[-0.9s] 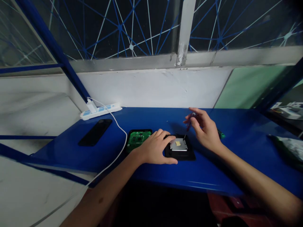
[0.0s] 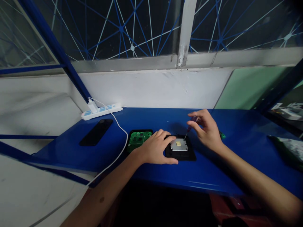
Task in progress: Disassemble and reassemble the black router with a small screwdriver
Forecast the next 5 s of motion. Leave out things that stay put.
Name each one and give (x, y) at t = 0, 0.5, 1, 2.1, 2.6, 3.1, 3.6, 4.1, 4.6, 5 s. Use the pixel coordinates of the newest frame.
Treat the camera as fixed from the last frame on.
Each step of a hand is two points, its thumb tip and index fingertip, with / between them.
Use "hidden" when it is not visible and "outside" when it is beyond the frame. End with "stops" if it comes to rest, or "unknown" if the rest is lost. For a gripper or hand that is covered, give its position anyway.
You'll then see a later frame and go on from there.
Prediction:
small red and purple screwdriver: (190, 127) (190, 126) (190, 126) (189, 126) (190, 127) (190, 127) (190, 127) (191, 127) (191, 125) (185, 124)
right hand: (188, 122)/(188, 116) (188, 121)/(187, 113) (189, 121)/(188, 112) (189, 121)/(188, 113) (189, 121)/(189, 112) (189, 120)/(189, 114) (189, 120)/(189, 113) (191, 119)/(189, 112) (195, 118)/(192, 109) (192, 119)/(191, 113)

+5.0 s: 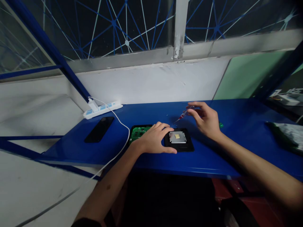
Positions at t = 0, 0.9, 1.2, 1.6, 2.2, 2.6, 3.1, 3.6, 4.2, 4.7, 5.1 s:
small red and purple screwdriver: (183, 115) (182, 115) (188, 116) (189, 125) (188, 126) stops
left hand: (177, 153)/(174, 132) (176, 133)/(176, 128) (176, 132)/(174, 127) (173, 152)/(171, 128) (175, 156)/(173, 130) stops
right hand: (189, 110)/(188, 105) (189, 110)/(189, 106) (193, 108)/(191, 102) (190, 113)/(186, 108) (189, 114)/(185, 109) (190, 115)/(184, 113) (185, 118)/(184, 111) (188, 116)/(185, 115) (189, 116)/(187, 116) (187, 117)/(186, 111) (189, 117)/(188, 117)

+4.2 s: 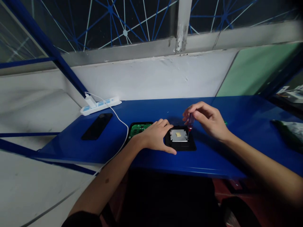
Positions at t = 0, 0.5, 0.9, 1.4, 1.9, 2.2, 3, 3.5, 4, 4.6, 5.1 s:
right hand: (192, 114)/(190, 113) (191, 115)/(189, 108) (192, 114)/(191, 114) (190, 118)/(191, 115) (189, 116)/(189, 110) (193, 115)/(189, 114) (191, 118)/(191, 115) (197, 115)/(189, 114) (190, 117)/(189, 109) (187, 119)/(187, 114) (193, 116)/(189, 115)

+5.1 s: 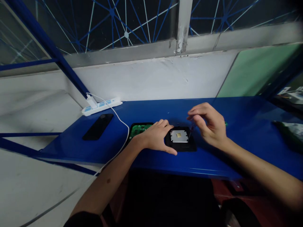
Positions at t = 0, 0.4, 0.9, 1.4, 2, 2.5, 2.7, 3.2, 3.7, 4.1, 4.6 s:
right hand: (194, 117)/(190, 116) (201, 115)/(190, 113) (189, 120)/(189, 115) (201, 114)/(190, 112) (203, 114)/(191, 113) (190, 118)/(187, 107) (196, 114)/(193, 105) (194, 115)/(191, 109) (193, 116)/(189, 110) stops

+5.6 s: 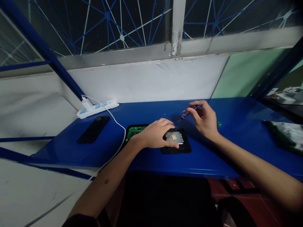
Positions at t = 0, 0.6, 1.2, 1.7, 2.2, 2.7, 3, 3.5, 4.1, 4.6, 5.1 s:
small red and purple screwdriver: (184, 116) (190, 113) (178, 121) (170, 125) (169, 127) stops
left hand: (179, 148)/(176, 130) (181, 140)/(178, 127) (173, 159)/(168, 131) (173, 161)/(169, 133) stops
right hand: (188, 109)/(190, 105) (197, 103)/(201, 99) (177, 112)/(179, 105) (169, 113)/(172, 108) (166, 118)/(169, 112) (166, 120)/(168, 113) (167, 118)/(166, 114) (165, 117)/(167, 114) (165, 121)/(163, 115) (169, 118)/(165, 113) (164, 121)/(165, 116)

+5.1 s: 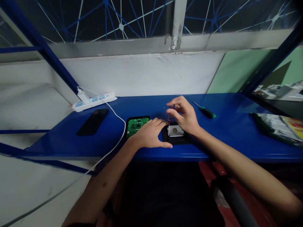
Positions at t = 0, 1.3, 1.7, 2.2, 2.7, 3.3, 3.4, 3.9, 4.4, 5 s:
right hand: (167, 111)/(167, 107) (168, 112)/(165, 106) (169, 111)/(166, 102) (166, 113)/(165, 107) (171, 111)/(167, 106) (174, 108)/(166, 103) (173, 109)/(166, 104) (174, 109)/(168, 105) (168, 112)/(167, 106) (172, 108)/(169, 101)

